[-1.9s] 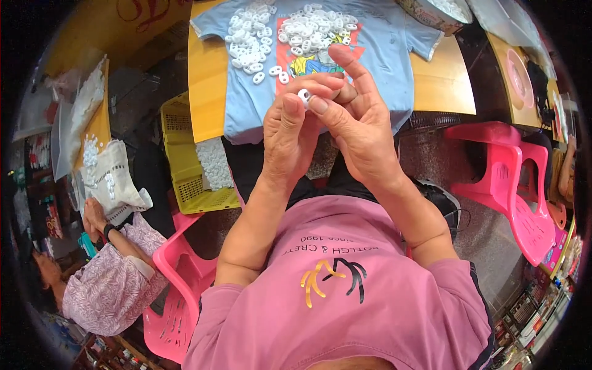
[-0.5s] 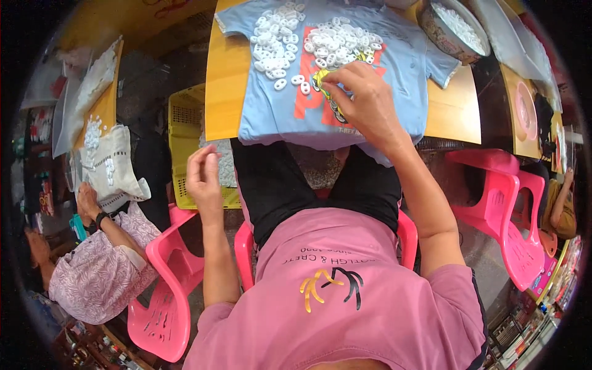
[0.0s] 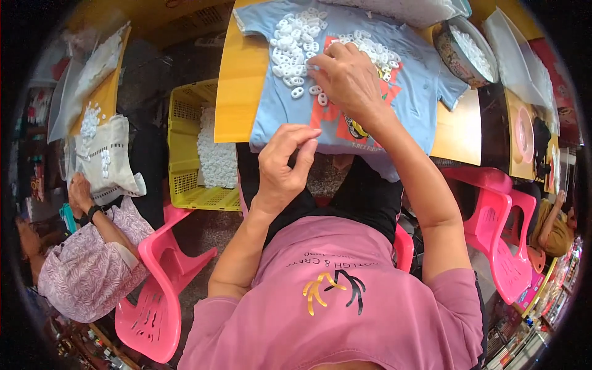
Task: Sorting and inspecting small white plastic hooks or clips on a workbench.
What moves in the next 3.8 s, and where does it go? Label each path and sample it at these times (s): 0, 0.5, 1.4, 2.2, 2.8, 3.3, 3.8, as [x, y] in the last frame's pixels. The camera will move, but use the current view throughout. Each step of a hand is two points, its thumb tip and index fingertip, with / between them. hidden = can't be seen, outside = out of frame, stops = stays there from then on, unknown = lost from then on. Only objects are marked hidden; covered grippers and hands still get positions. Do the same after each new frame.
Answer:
white plastic clip half: hidden hidden hidden hidden [373, 91] [365, 127] [358, 130]
left hand: [311, 142]/[314, 132] [311, 141]/[315, 133] [338, 84]/[336, 74] [333, 67]/[336, 62] [371, 94]/[367, 90] [362, 132]/[362, 125] [354, 131]/[354, 127]
right hand: [319, 70]/[318, 64] [337, 86]/[333, 76] [359, 102]/[361, 90] [364, 103]/[365, 92] [379, 99]/[374, 93] [374, 132]/[378, 124] [414, 101]/[416, 96]

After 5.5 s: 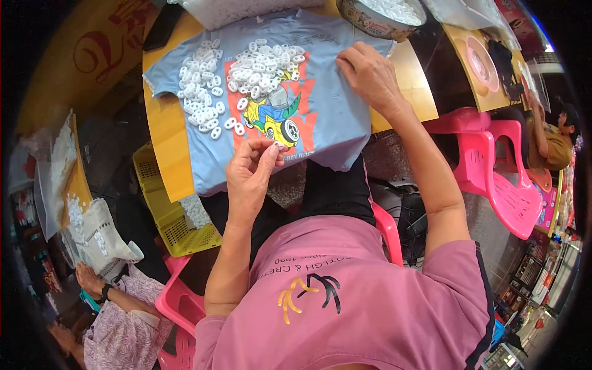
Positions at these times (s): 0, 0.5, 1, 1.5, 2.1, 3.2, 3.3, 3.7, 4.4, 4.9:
white plastic clip half: [278, 145] [280, 146] [279, 143] [295, 138] [306, 136] [302, 136] [301, 134] [298, 125] [293, 137] [296, 146]
left hand: [274, 148]/[275, 143] [275, 148]/[275, 143] [274, 145]/[275, 140] [290, 140]/[290, 135] [304, 140]/[301, 132] [300, 141]/[299, 135] [300, 141]/[298, 135] [295, 128]/[294, 126] [292, 143]/[290, 138] [292, 149]/[292, 147]
right hand: [341, 62]/[344, 57] [312, 75]/[314, 69] [325, 71]/[325, 63] [326, 119]/[321, 119] [317, 129]/[308, 126] [310, 129]/[305, 128] [310, 130]/[305, 128] [308, 120]/[306, 119] [299, 136]/[304, 135] [299, 141]/[304, 138]

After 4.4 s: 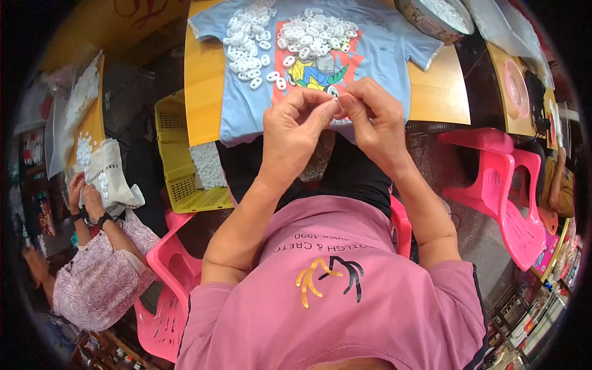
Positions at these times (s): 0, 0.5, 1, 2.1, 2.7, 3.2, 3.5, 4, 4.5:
white plastic clip half: [336, 100] [338, 108] [279, 110] [259, 104] [294, 86] [301, 86] [305, 87] [308, 86] [310, 92]
white oval two-hole clip cover: [281, 83] [281, 83] [281, 83] [285, 77] [306, 73] [319, 70] [316, 76] [313, 80] [313, 87]
left hand: [335, 104]/[333, 100] [334, 109]/[333, 109] [277, 114]/[276, 111] [255, 106]/[256, 103] [293, 89]/[291, 84] [301, 86]/[299, 85] [305, 88]/[303, 89] [305, 88]/[305, 90] [300, 95]/[304, 88]
right hand: [342, 100]/[346, 101] [342, 103]/[348, 102] [291, 99]/[296, 96] [291, 76]/[294, 71] [311, 75]/[309, 73] [329, 73]/[317, 61] [325, 78]/[312, 66] [320, 88]/[313, 70] [323, 93]/[315, 70]

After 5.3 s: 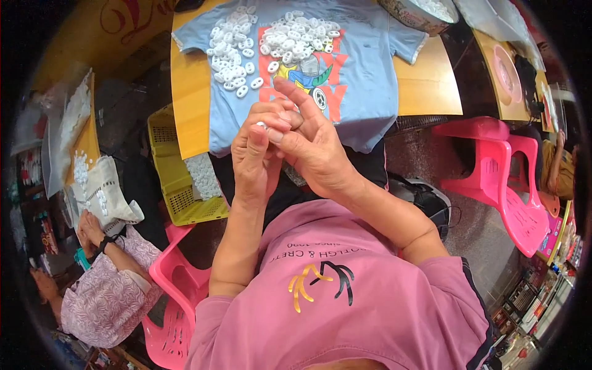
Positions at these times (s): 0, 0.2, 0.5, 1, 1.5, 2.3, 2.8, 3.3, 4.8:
white plastic clip half: [262, 127] [232, 141] [182, 179] hidden hidden hidden hidden hidden hidden
white oval two-hole clip cover: [262, 125] [232, 140] [182, 178] hidden hidden hidden hidden hidden hidden
left hand: [251, 134]/[283, 124] [231, 146]/[245, 126] [188, 178]/[184, 167] [269, 160]/[269, 153] [327, 131]/[330, 119] [319, 122]/[324, 92] [315, 132]/[322, 111] [305, 131]/[312, 119] [322, 54]/[326, 48]
right hand: [276, 135]/[279, 84] [279, 125]/[273, 90] [342, 69]/[343, 62] [348, 75]/[350, 70] [348, 89]/[347, 83] [360, 86]/[356, 76] [337, 96]/[325, 73] [362, 96]/[354, 81] [367, 77]/[359, 67]

